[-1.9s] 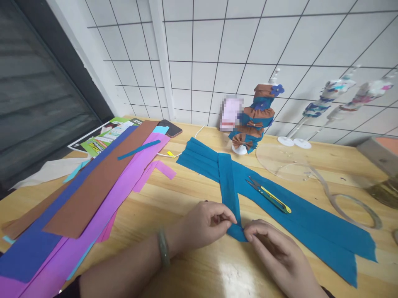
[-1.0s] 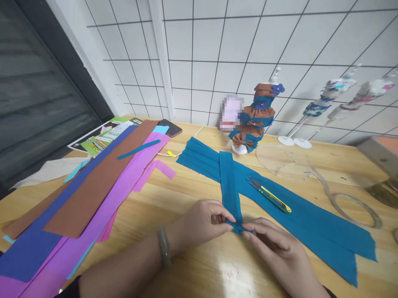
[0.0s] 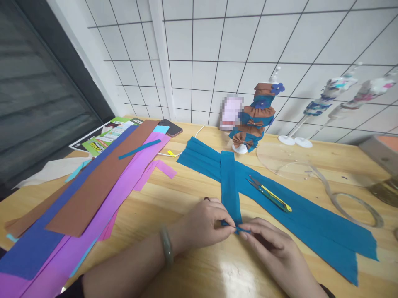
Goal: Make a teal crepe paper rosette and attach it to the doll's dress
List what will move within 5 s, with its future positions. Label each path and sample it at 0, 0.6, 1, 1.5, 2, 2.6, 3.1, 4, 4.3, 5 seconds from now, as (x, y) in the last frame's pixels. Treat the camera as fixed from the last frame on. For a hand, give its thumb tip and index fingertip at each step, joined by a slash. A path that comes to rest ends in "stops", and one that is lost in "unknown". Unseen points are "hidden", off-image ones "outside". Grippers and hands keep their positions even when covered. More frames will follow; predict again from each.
left hand: (235, 229)/(236, 232) (236, 229)/(240, 231) (234, 225)/(238, 224) (229, 223)/(237, 223) (227, 222)/(237, 223) (235, 230)/(235, 223) (235, 227)/(241, 226) (235, 230)/(239, 233) (235, 225)/(242, 226) (235, 227)/(241, 226)
right hand: (244, 236)/(237, 231) (242, 235)/(238, 231) (248, 233)/(245, 229) (250, 231)/(247, 232) (252, 233)/(247, 234) (251, 237)/(242, 237) (244, 239)/(239, 225) (246, 238)/(240, 235) (248, 235)/(243, 224) (246, 232)/(243, 227)

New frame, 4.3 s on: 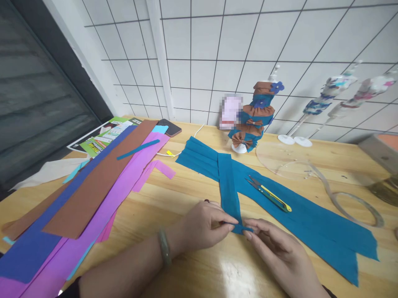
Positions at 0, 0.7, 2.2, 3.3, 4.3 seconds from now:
right hand: (248, 236)/(243, 225) (246, 233)/(242, 228) (244, 235)/(239, 228) (248, 233)/(245, 229) (252, 229)/(246, 228)

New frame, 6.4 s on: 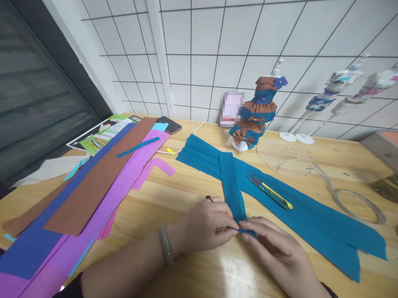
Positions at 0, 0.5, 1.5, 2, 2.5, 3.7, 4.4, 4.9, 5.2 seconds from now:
left hand: (236, 229)/(239, 232) (237, 228)/(238, 230) (235, 227)/(239, 226) (235, 224)/(240, 217) (235, 224)/(240, 217) (234, 224)/(238, 218) (235, 223)/(237, 221) (236, 228)/(239, 220) (238, 227)/(240, 220)
right hand: (246, 236)/(238, 226) (251, 237)/(246, 233) (246, 232)/(244, 224) (247, 231)/(242, 224) (247, 230)/(243, 225) stops

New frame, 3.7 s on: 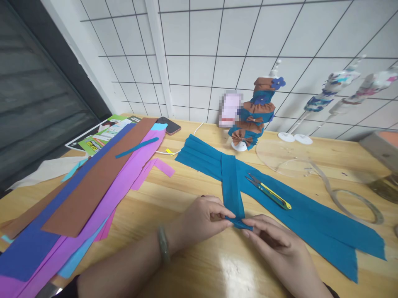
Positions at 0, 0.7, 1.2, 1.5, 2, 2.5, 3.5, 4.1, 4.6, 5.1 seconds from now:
left hand: (233, 225)/(237, 219) (234, 224)/(236, 221) (235, 229)/(238, 221) (237, 227)/(239, 221) (235, 222)/(235, 215) (241, 231)/(241, 224) (237, 232)/(238, 221) (237, 229)/(237, 229) (238, 231)/(238, 223) (237, 228)/(236, 223)
right hand: (246, 233)/(242, 226) (245, 231)/(242, 229) (245, 232)/(242, 230) (245, 229)/(241, 228) (247, 228)/(239, 216) (244, 230)/(238, 225) (245, 232)/(242, 228) (245, 233)/(241, 229) (246, 231)/(241, 226) (247, 231)/(242, 225)

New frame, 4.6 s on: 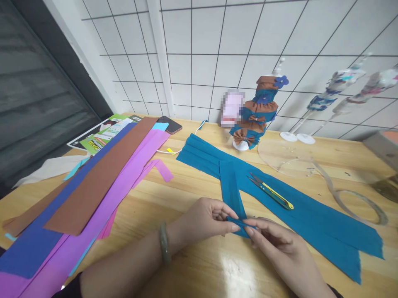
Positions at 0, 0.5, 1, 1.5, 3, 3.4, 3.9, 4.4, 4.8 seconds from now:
left hand: (240, 230)/(240, 222) (239, 227)/(238, 222) (234, 221)/(239, 223) (231, 223)/(238, 224) (239, 232)/(241, 227) (236, 226)/(238, 231) (234, 226)/(236, 232) (234, 222)/(239, 217) (238, 229)/(240, 223)
right hand: (247, 231)/(243, 226) (249, 230)/(244, 224) (254, 227)/(249, 226) (255, 227)/(246, 225) (249, 236)/(245, 234) (249, 235)/(245, 236) (250, 234)/(247, 236) (249, 231)/(246, 227) (246, 234)/(242, 224)

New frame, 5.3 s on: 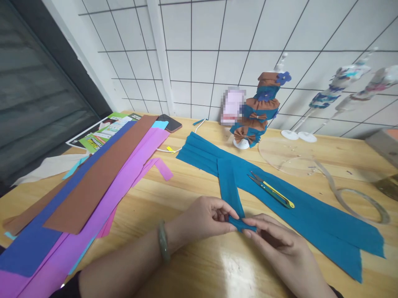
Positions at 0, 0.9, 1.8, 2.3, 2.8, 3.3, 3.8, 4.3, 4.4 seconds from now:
left hand: (239, 232)/(239, 221) (238, 227)/(236, 225) (237, 228)/(238, 226) (235, 224)/(233, 221) (228, 220)/(235, 220) (234, 222)/(234, 226) (237, 232)/(239, 227) (236, 232)/(237, 231) (236, 231)/(238, 231)
right hand: (246, 233)/(242, 224) (248, 233)/(240, 227) (246, 234)/(237, 225) (250, 231)/(246, 226) (254, 230)/(247, 226) (251, 231)/(245, 226) (249, 235)/(242, 227) (249, 239)/(239, 226) (248, 239)/(239, 225)

